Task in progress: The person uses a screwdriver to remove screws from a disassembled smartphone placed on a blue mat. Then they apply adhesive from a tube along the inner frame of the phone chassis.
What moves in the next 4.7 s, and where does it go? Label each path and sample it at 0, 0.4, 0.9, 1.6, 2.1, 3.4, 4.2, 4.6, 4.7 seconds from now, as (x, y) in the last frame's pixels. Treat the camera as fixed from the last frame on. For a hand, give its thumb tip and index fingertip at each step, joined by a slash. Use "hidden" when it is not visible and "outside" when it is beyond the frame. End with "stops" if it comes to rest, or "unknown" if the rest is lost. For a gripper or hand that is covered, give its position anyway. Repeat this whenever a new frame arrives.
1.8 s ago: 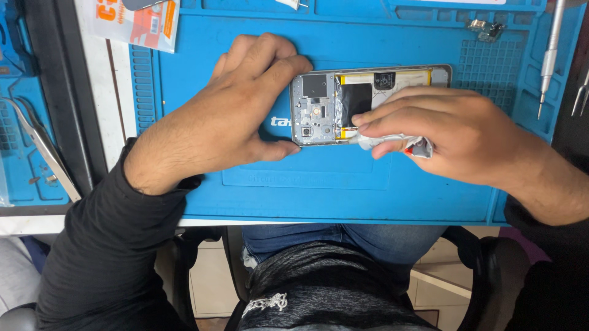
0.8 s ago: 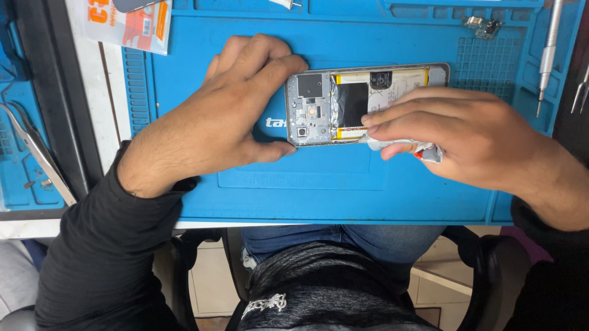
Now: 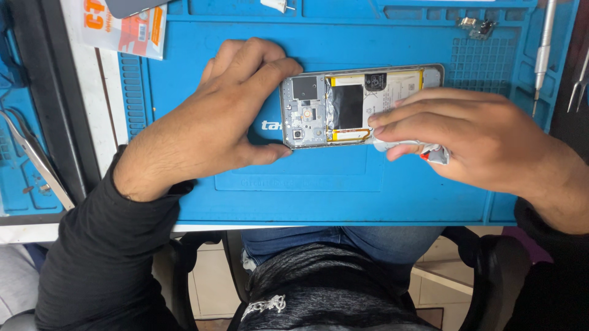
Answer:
opened smartphone with exposed battery: (363, 107) (361, 106) (358, 107) (356, 106) (355, 107) (347, 107) stops
white adhesive tube: (410, 146) (413, 147) (421, 145) (422, 135) (425, 144) (443, 138) (428, 139) (420, 146) (424, 144)
left hand: (282, 160)/(301, 76) (281, 161)/(300, 79) (276, 161)/(298, 78) (277, 158)/(297, 78) (276, 159)/(295, 79) (270, 158)/(288, 79) stops
right hand: (403, 156)/(390, 137) (408, 155)/(394, 137) (413, 153)/(403, 136) (418, 140)/(401, 124) (417, 153)/(407, 134) (433, 150)/(424, 130) (414, 142)/(410, 127) (413, 146)/(400, 135) (413, 146)/(403, 135)

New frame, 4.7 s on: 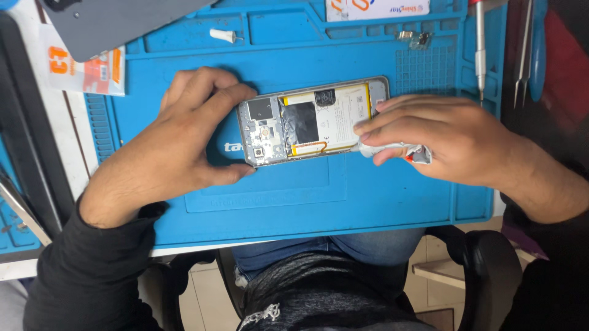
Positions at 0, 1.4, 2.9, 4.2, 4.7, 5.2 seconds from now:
opened smartphone with exposed battery: (315, 121) (310, 122) (311, 93) (310, 153) (310, 153) (317, 133)
white adhesive tube: (394, 148) (420, 141) (420, 81) (432, 172) (366, 134) (369, 188)
left hand: (247, 176)/(255, 102) (241, 178)/(249, 100) (238, 122)/(223, 78) (322, 222)/(363, 157) (312, 162)/(332, 87) (294, 218)/(293, 135)
right hand: (385, 151)/(372, 141) (414, 150)/(394, 128) (427, 73)/(409, 64) (409, 183)/(413, 152) (362, 128)/(357, 123) (350, 199)/(342, 178)

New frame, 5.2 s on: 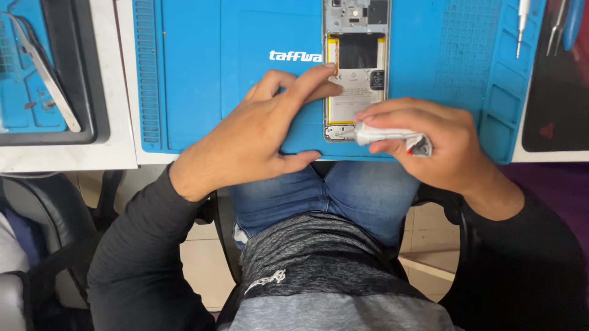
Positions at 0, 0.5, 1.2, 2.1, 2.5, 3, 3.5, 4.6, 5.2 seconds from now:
white adhesive tube: (391, 136) (377, 158) (375, 160) (380, 159) (370, 157) (384, 154) (379, 154) (397, 158) (408, 157)
left hand: (311, 162)/(331, 63) (315, 172)/(335, 78) (314, 175)/(333, 80) (314, 173)/(332, 76) (310, 173)/(330, 79) (313, 171)/(332, 78) (310, 173)/(331, 80) stops
right hand: (369, 149)/(366, 122) (357, 167)/(355, 142) (352, 166)/(350, 143) (363, 167)/(357, 145) (361, 160)/(350, 142) (378, 158)/(362, 141) (368, 156)/(357, 141) (399, 151)/(375, 142) (401, 157)/(385, 143)

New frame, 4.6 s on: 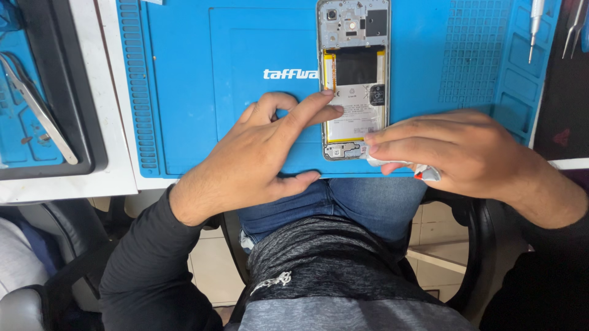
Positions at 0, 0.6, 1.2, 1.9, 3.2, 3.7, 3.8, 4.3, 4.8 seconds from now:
opened smartphone with exposed battery: (355, 78) (353, 79) (351, 79) (349, 77) (342, 74) (350, 65) (360, 64) (379, 67) (379, 67)
white adhesive tube: (402, 165) (414, 164) (424, 164) (470, 113) (447, 71) (462, 49) (477, 61) (454, 120) (426, 140)
left hand: (314, 184)/(330, 91) (312, 186)/(331, 92) (308, 184)/(327, 90) (356, 182)/(360, 95) (265, 82)/(236, 32) (282, 105)/(257, 59) (289, 84)/(271, 39) (339, 152)/(381, 101) (325, 140)/(374, 95)
right hand: (405, 156)/(379, 149) (407, 163)/(389, 150) (419, 167)/(400, 152) (460, 116)/(448, 98) (455, 64)/(439, 43) (469, 41)/(454, 22) (481, 51)/(465, 35) (439, 125)/(441, 99) (398, 132)/(402, 129)

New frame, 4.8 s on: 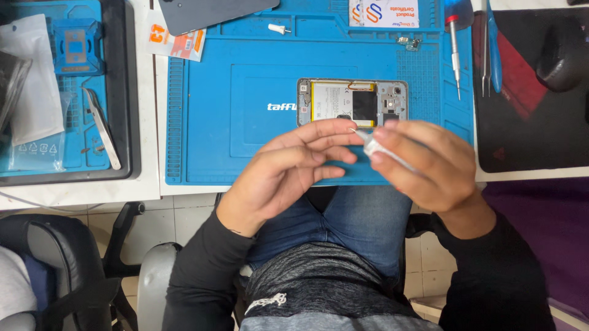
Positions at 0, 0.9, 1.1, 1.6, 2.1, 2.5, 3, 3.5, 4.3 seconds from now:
white adhesive tube: (394, 156) (442, 116) (444, 113) (355, 135) (352, 149) (353, 150) (359, 149) stops
left hand: (315, 158)/(351, 125) (284, 166)/(287, 118) (285, 166)/(285, 107) (279, 155)/(301, 92) (275, 136)/(309, 80) (273, 135)/(314, 88) stops
right hand: (373, 153)/(374, 147) (441, 119)/(441, 107) (428, 114)/(433, 98) (341, 147)/(333, 127) (348, 155)/(334, 137) (348, 153)/(332, 138) (354, 152)/(339, 138) (359, 154)/(346, 139) (352, 151)/(340, 137)

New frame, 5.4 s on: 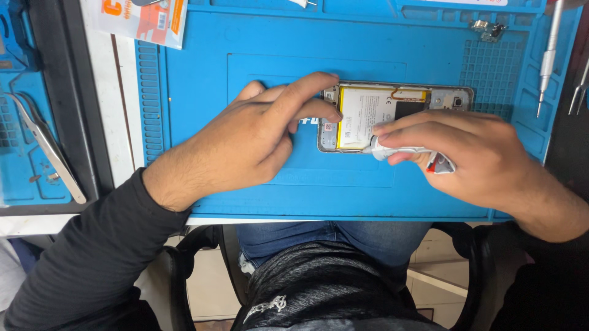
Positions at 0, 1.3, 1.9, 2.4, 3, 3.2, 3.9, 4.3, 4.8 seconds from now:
opened smartphone with exposed battery: (396, 119) (386, 118) (385, 117) (386, 119) (387, 121) (387, 120) (386, 120) (382, 120) (380, 120)
white adhesive tube: (411, 152) (395, 151) (411, 153) (421, 156) (409, 160) (412, 162) (426, 164) (431, 163) (438, 163)
left hand: (281, 134)/(333, 78) (275, 133)/(322, 76) (271, 133)/(319, 79) (272, 135)/(318, 80) (271, 138)/(318, 80) (272, 140)/(320, 82) (272, 136)/(315, 80) (266, 135)/(312, 80) (265, 133)/(311, 77)
right hand: (397, 158)/(386, 138) (412, 153)/(383, 138) (409, 155)/(391, 140) (419, 157)/(402, 142) (408, 160)/(392, 145) (413, 161)/(395, 145) (422, 160)/(408, 146) (429, 158)/(413, 146) (434, 160)/(420, 147)

